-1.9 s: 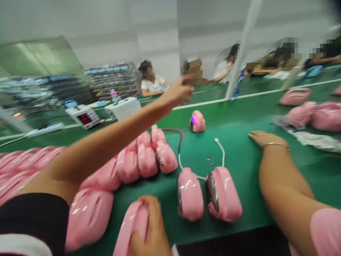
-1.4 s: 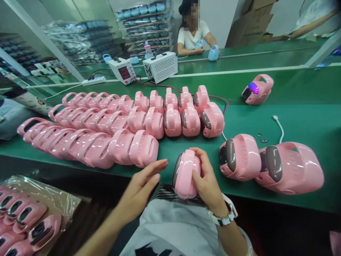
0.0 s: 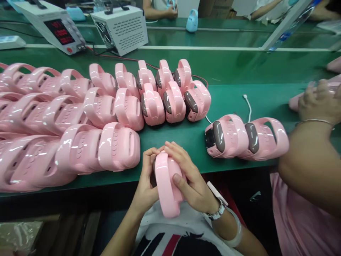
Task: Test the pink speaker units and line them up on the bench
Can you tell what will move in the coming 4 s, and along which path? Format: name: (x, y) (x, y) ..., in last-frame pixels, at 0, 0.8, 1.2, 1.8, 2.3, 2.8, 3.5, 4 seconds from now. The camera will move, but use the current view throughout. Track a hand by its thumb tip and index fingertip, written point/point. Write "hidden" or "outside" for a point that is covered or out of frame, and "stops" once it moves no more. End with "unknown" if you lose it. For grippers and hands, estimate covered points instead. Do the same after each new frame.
pink speaker: (168, 181) (168, 147) (176, 144) (164, 145) stops
pink speaker: (226, 137) (225, 142) (207, 154) (200, 159) (202, 161) (202, 166) (205, 174) (202, 163)
white charging cable: (249, 111) (249, 111) (249, 111) (249, 111) (249, 111) (249, 111) (249, 111) (217, 126)
left hand: (174, 178)/(161, 153) (165, 140)/(158, 124) (175, 135)/(173, 124) (209, 152)/(208, 132) (209, 152)/(210, 137) (209, 159)/(203, 141) (207, 169)/(205, 149) (201, 151)/(197, 138)
right hand: (171, 177)/(163, 149) (230, 151)/(241, 140) (205, 176)/(205, 172) (226, 158)/(225, 143) (223, 162)/(222, 144) (226, 164)/(225, 163) outside (235, 105)/(241, 104)

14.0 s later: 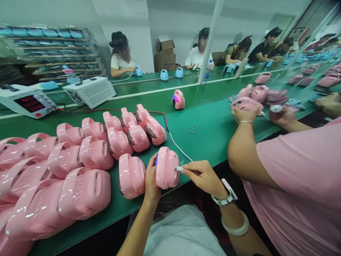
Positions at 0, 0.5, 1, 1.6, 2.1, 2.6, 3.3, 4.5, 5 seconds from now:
pink speaker: (167, 168) (167, 169) (168, 170) (168, 171) (169, 171) (168, 171) (168, 170) (168, 171) (172, 175)
left hand: (160, 164)/(161, 155) (159, 164)/(160, 156) (162, 164)/(160, 154) (163, 165)/(161, 154) (163, 166)/(162, 154) (162, 164)/(161, 154) (162, 164)/(160, 154) (161, 167)/(159, 156) (166, 167)/(161, 157)
right hand: (181, 170)/(178, 173) (179, 167)/(179, 174) (179, 169)/(187, 178) (180, 169)/(188, 178) (180, 175)/(184, 180) (180, 181)/(188, 186) (179, 175)/(185, 184) (177, 178)/(188, 188) (179, 178)/(192, 189)

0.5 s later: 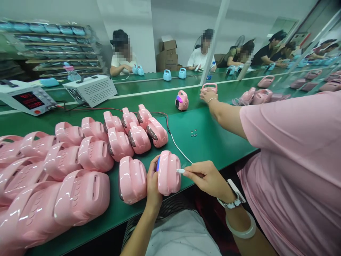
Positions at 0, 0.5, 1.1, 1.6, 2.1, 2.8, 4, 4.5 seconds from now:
pink speaker: (168, 173) (170, 174) (170, 174) (170, 175) (170, 174) (169, 174) (169, 175) (173, 179)
left hand: (161, 168)/(161, 159) (164, 168)/(162, 157) (164, 168)/(162, 157) (165, 169)/(164, 157) (165, 168)/(163, 157) (164, 167)/(162, 157) (163, 171)/(161, 159) (168, 171)/(163, 159)
right hand: (182, 171)/(182, 179) (182, 174)/(190, 184) (183, 174)/(191, 183) (184, 180)/(187, 185) (183, 186)/(191, 192) (182, 180)/(188, 190) (180, 183)/(191, 194) (181, 184)/(195, 195)

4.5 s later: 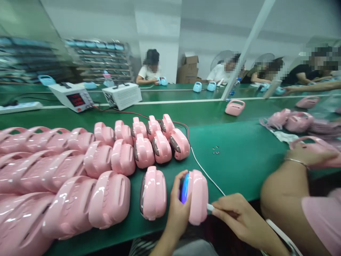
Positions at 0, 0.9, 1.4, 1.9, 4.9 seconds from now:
pink speaker: (195, 196) (195, 194) (202, 217) (177, 174) (206, 109)
white charging cable: (210, 179) (210, 177) (225, 181) (216, 199) (192, 173)
left hand: (193, 187)/(186, 173) (195, 188)/(188, 172) (201, 207)/(187, 180) (185, 185)/(155, 155) unknown
right hand: (209, 206)/(224, 224) (210, 206)/(228, 223) (237, 231)/(231, 238) (210, 234)/(200, 192) (188, 195)/(185, 201)

